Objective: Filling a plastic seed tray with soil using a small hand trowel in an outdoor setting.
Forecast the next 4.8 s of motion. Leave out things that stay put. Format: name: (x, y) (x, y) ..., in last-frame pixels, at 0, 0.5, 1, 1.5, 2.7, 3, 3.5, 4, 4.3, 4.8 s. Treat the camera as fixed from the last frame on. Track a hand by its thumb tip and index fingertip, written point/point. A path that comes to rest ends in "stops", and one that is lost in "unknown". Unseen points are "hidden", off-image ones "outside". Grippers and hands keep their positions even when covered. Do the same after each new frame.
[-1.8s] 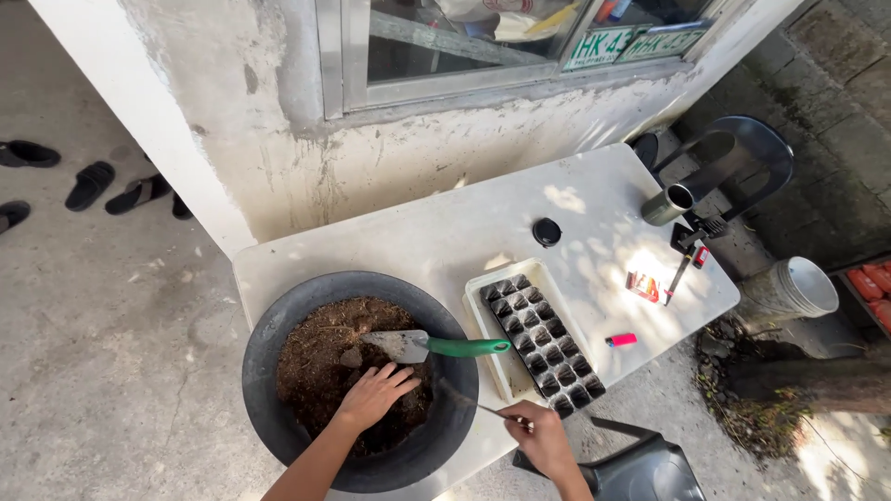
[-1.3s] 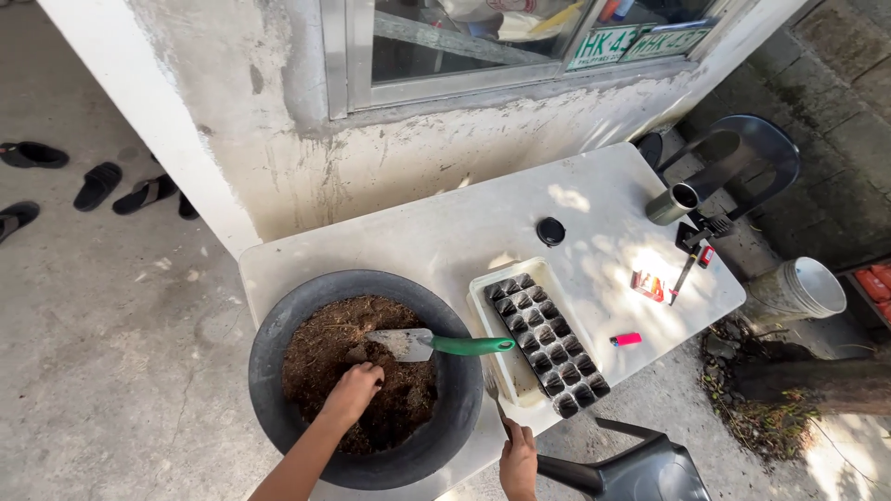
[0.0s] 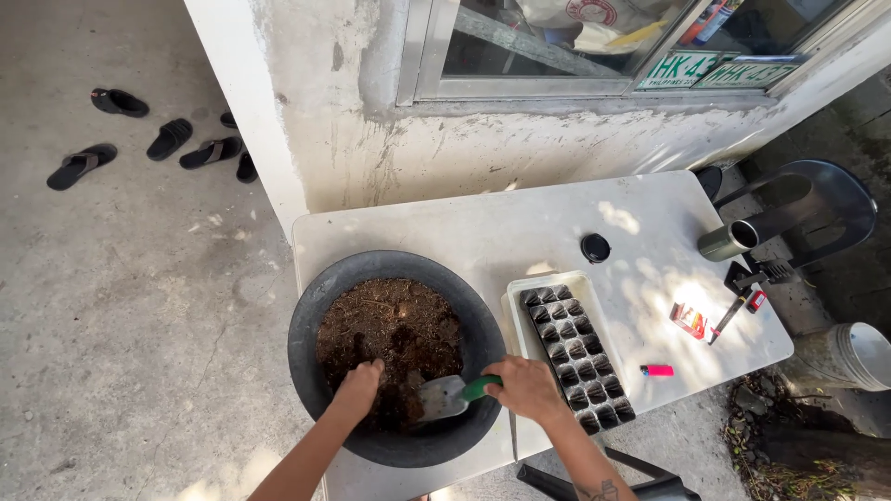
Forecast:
green-handled trowel: (462, 394) (471, 374) (453, 374) (470, 377) (490, 384) (471, 409) (481, 401) (489, 384) (488, 348) (467, 321)
left hand: (358, 388)/(377, 373) (370, 405)/(396, 382) (405, 387)/(399, 359) (393, 365)/(403, 359) (393, 319)/(379, 315) (386, 318)/(372, 324) (397, 405)/(416, 387) (388, 394)/(384, 399) (235, 448)/(218, 430) (372, 364)/(385, 342)
right hand: (484, 386)/(482, 375) (498, 380)/(494, 360) (478, 379)/(474, 362) (499, 387)/(501, 367) (512, 393)/(510, 376) (493, 406)/(493, 394) (503, 408)/(503, 387) (515, 389)/(513, 374) (515, 363)/(514, 345) (490, 346)/(482, 329)

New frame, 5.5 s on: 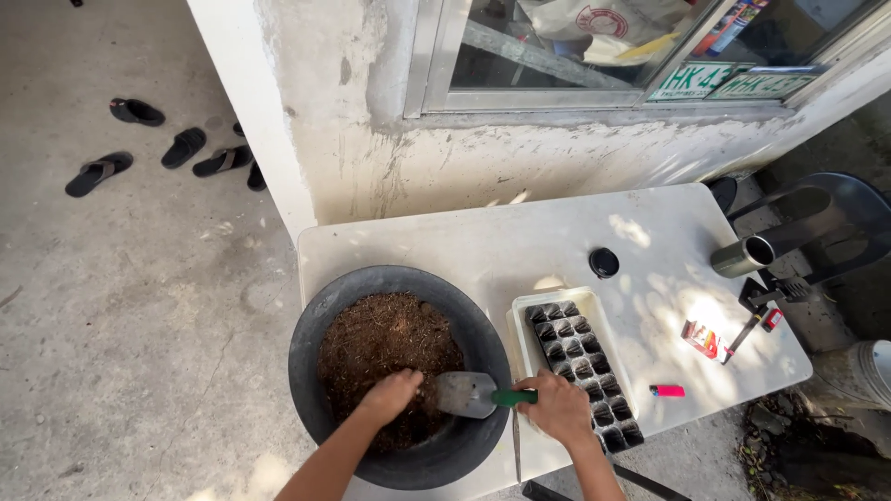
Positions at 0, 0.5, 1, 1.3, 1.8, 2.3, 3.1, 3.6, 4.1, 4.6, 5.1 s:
green-handled trowel: (491, 397) (457, 424) (449, 390) (480, 356) (484, 354) (491, 346) (486, 347) (494, 362) (491, 367) (455, 396) (495, 392)
left hand: (411, 388)/(415, 388) (414, 413)/(387, 382) (408, 368)/(404, 344) (384, 358)/(402, 330) (433, 371)/(442, 362) (403, 365)/(414, 351) (377, 395)/(374, 379) unknown
right hand: (515, 401)/(513, 388) (482, 421)/(480, 408) (480, 403)/(481, 388) (501, 381)/(495, 363) (512, 378)/(497, 367) (516, 366)/(511, 352) (516, 366)/(513, 352) (522, 377)/(517, 360) (517, 389)/(516, 370) (481, 410)/(481, 395) (517, 412)/(516, 394)

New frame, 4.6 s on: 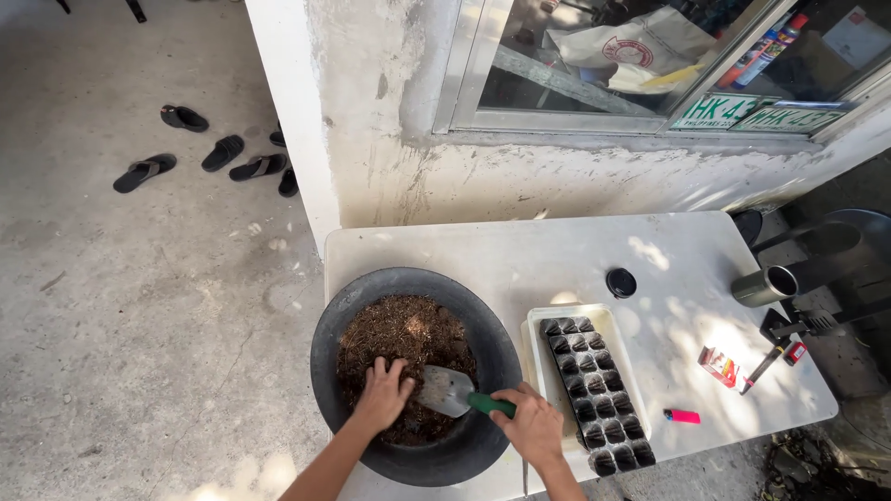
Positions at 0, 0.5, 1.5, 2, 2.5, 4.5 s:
green-handled trowel: (469, 398) (508, 395) (509, 389) (487, 419) stops
left hand: (411, 379)/(406, 368) (404, 374)/(392, 366) (450, 371)/(465, 344) (466, 381)/(468, 363) (439, 332)/(441, 317) (404, 388)/(407, 344)
right hand: (494, 413)/(494, 399) (529, 416)/(529, 400) (521, 412)/(525, 398) (476, 385)/(489, 358) (480, 426)/(478, 415) outside

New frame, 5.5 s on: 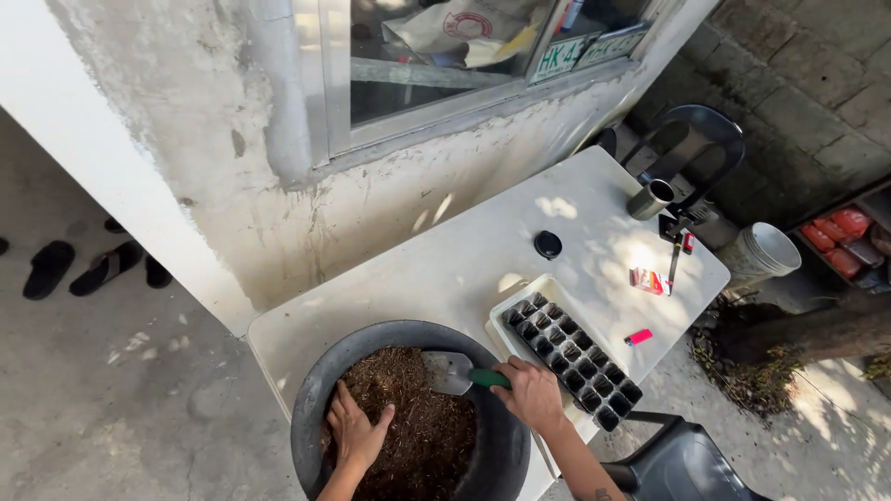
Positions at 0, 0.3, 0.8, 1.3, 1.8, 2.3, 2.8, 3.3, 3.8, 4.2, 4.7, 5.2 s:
green-handled trowel: (469, 374) (441, 397) (498, 412) (476, 484) (476, 462) (482, 454) (507, 423) (514, 436) (498, 468) (443, 499) (511, 436) (480, 436)
left hand: (394, 405)/(340, 382) (394, 385)/(379, 370) (409, 393)/(405, 371) (399, 429)/(365, 413) (401, 406)/(397, 385) (383, 470)/(378, 422) (425, 391)/(434, 369) (423, 418)/(442, 410) (395, 482)/(367, 428) (409, 477)/(385, 434) (421, 404)/(417, 360) (430, 414)/(420, 399)
right hand: (492, 390)/(494, 371) (468, 410)/(469, 394) (526, 442)/(524, 419) (499, 485)/(507, 476) (501, 484)/(514, 466) (500, 487)/(508, 465) (522, 455)/(524, 434) (528, 470)/(534, 449) (514, 471)/(531, 470) outside/(478, 493) (528, 461)/(533, 445) (500, 466)/(509, 446)

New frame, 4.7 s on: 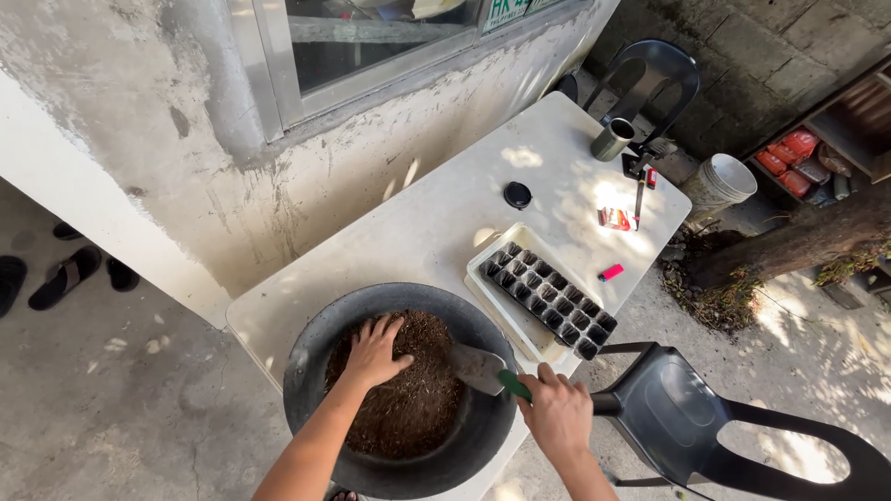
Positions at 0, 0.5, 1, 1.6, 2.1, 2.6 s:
green-handled trowel: (500, 377) (472, 383) (503, 404) (502, 398) (480, 418) (476, 426)
left hand: (412, 363)/(403, 322) (422, 370)/(410, 359) (397, 423)/(419, 384) (419, 375)/(430, 351) (387, 366)/(410, 352) (412, 381)/(423, 359)
right hand: (518, 399)/(522, 383) (493, 407)/(500, 388) (517, 417)/(528, 409) (518, 428)/(528, 414) (484, 442)/(492, 417) (428, 398)/(441, 368)

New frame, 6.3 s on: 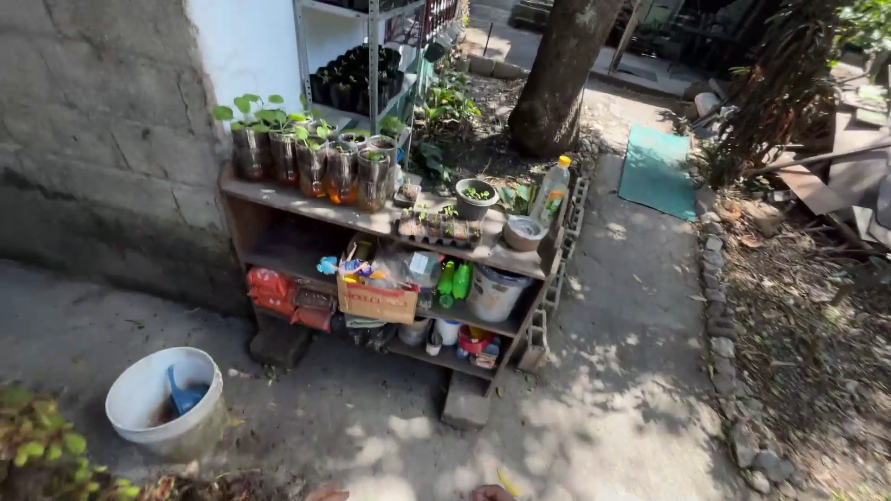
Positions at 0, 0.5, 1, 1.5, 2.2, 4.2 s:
clear plastic container with label: (414, 267) (414, 267) (414, 267) (411, 268) (395, 275) (384, 275)
left hand: (346, 484)/(354, 482) (365, 335)/(369, 330) (400, 247)/(399, 244) (393, 265)/(392, 269) (364, 268)/(362, 275) (371, 273)/(371, 265)
right hand: (479, 466)/(469, 466) (450, 293)/(446, 297) (454, 247)/(456, 253) (439, 269)/(441, 271) (413, 284)/(404, 267) unknown

